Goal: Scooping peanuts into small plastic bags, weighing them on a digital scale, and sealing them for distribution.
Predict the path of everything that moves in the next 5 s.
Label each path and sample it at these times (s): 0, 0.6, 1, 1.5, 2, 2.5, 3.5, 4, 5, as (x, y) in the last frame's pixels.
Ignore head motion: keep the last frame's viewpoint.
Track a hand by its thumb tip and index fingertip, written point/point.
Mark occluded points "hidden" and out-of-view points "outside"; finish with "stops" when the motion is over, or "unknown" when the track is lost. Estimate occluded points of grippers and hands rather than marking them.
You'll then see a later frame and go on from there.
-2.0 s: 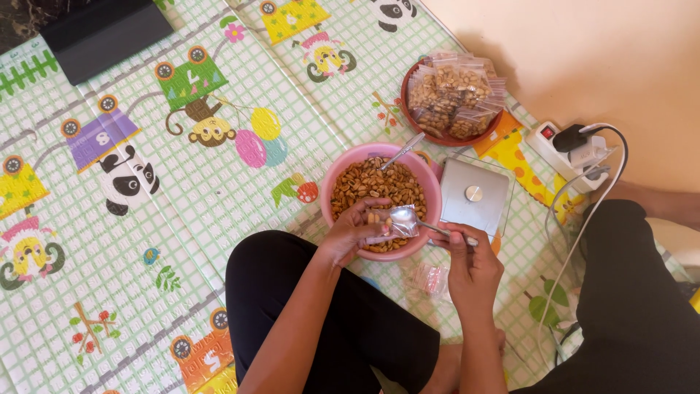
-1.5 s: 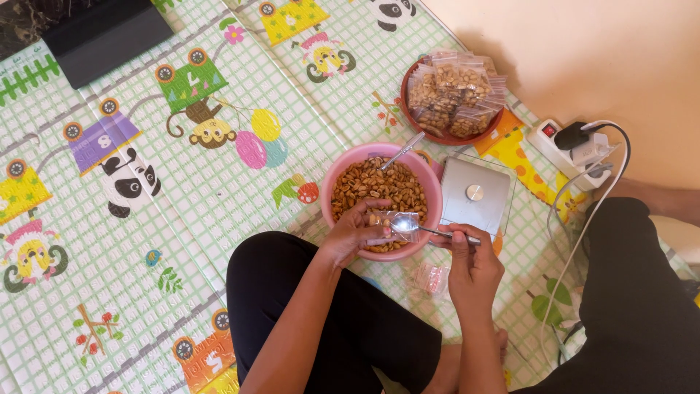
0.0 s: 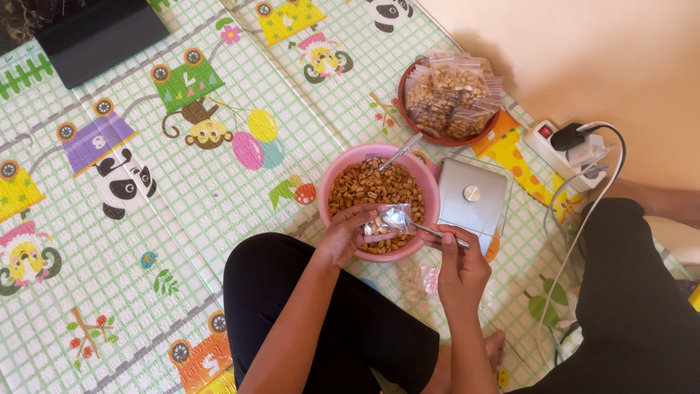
small clear zip bag with peanuts: (386, 222) (374, 202) (368, 197) (370, 200) (372, 200) (372, 201) (377, 206) (382, 213) (384, 215)
small metal spoon: (425, 229) (446, 217) (429, 218) (428, 219) (429, 216) (429, 211) (454, 218) (453, 221) (452, 224)
left hand: (376, 211)/(384, 204) (360, 196)/(364, 192) (366, 206)/(360, 190) (368, 207)/(359, 188) (368, 208)/(361, 186) (370, 208)/(365, 190) (376, 213)/(372, 194) (381, 220)/(379, 200) (383, 221)/(381, 196)
right hand: (452, 233)/(442, 229) (469, 229)/(459, 224) (443, 231)/(435, 224) (441, 230)/(435, 225) (448, 226)/(439, 220) (445, 215)/(435, 212) (485, 222)/(473, 221) stops

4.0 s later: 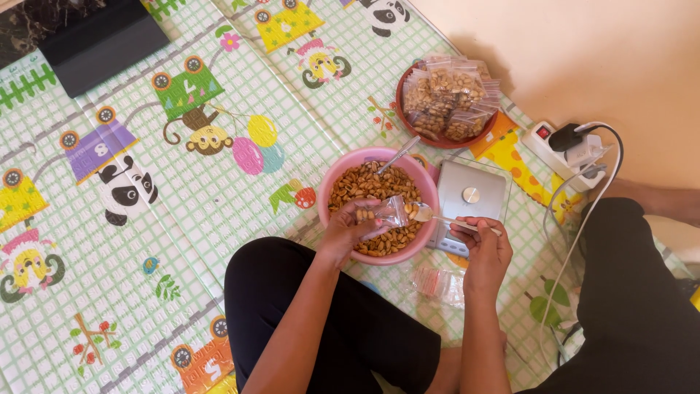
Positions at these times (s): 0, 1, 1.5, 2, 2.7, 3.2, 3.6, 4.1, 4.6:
small metal spoon: (452, 221) (451, 225) (437, 218) (430, 212) (440, 210) (440, 214) (427, 222) (429, 226) (429, 230)
left hand: (381, 221)/(378, 202) (383, 223)/(380, 198) (387, 227)/(383, 200) (389, 232)/(381, 202) (387, 223)/(384, 203) (386, 225)/(385, 207) (398, 237)/(391, 196) (400, 245)/(397, 204) (405, 244)/(398, 202)
right hand: (487, 223)/(473, 225) (484, 223)/(471, 225) (462, 211)/(449, 213) (452, 205)/(439, 208) (460, 209)/(449, 211) (467, 211)/(453, 215) (449, 211)/(439, 217) (458, 217)/(443, 224) (454, 224)/(441, 229)

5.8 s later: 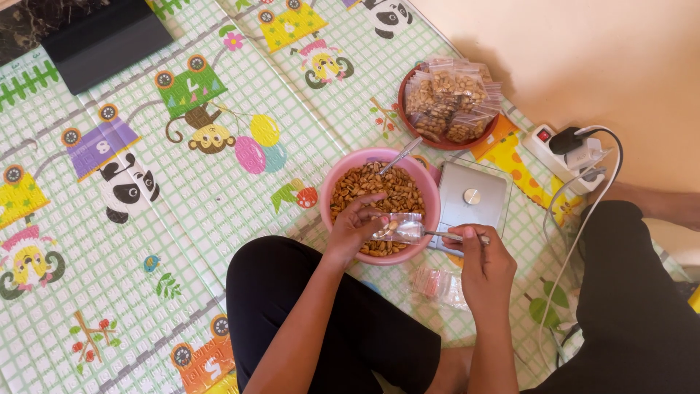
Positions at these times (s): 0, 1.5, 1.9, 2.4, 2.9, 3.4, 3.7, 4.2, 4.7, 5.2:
small clear zip bag with peanuts: (396, 228) (398, 232) (401, 228) (401, 228) (401, 228) (400, 233) (400, 230) (400, 231) (380, 208) (359, 202)
small metal spoon: (442, 234) (444, 238) (448, 234) (447, 233) (447, 233) (442, 237) (441, 235) (439, 237) (435, 232) (435, 247)
left hand: (385, 220)/(382, 195) (388, 224)/(382, 199) (388, 224)/(383, 199) (388, 225)/(381, 200) (386, 224)/(380, 201) (390, 229)/(384, 203) (390, 226)/(384, 202) (389, 226)/(383, 202) (374, 210)/(368, 197) (357, 209)/(354, 198)
right hand: (474, 228)/(457, 236) (477, 233)/(461, 240) (482, 231)/(464, 236) (483, 230)/(465, 234) (482, 231)/(464, 236) (473, 232)/(456, 237) (474, 232)/(456, 237) (471, 232)/(454, 238) (459, 240)/(457, 237) (439, 243)/(440, 241)

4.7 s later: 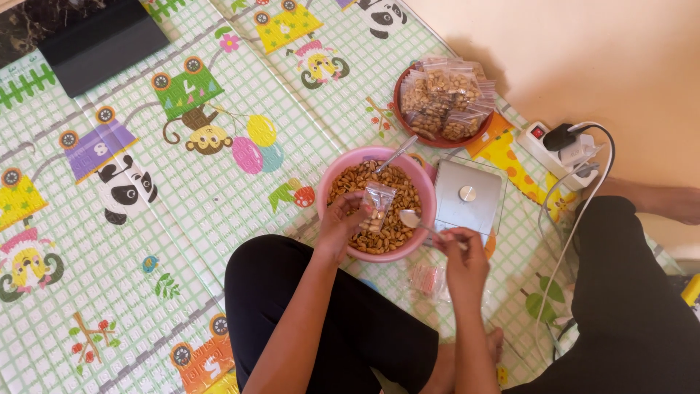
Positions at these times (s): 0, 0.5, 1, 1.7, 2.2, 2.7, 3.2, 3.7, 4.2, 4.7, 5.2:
small clear zip bag with peanuts: (376, 207) (355, 201) (340, 212) (355, 220) (361, 217) (369, 227) (380, 241) (384, 253) (384, 256) (385, 256) (395, 256)
small metal spoon: (431, 230) (431, 244) (424, 250) (424, 230) (431, 231) (443, 226) (436, 234) (442, 245) (444, 247) (433, 248) (445, 252)
left hand: (370, 209)/(364, 196) (354, 208)/(351, 197) (343, 206)/(349, 201) (351, 221)/(356, 219) (350, 208)/(367, 197) (369, 209)/(382, 208) (385, 222)/(394, 230) (389, 226)/(401, 249) (395, 232)/(403, 251) (392, 231)/(405, 250) (389, 261)/(406, 237)
right hand: (455, 236)/(453, 233) (435, 241)/(437, 238) (449, 238)/(434, 248) (431, 235)/(426, 233) (455, 235)/(444, 233) (476, 235)/(466, 231) (462, 237)/(452, 232) (467, 240)/(460, 233) (480, 234)/(466, 233) (452, 247)/(447, 240) (471, 243)/(464, 234)

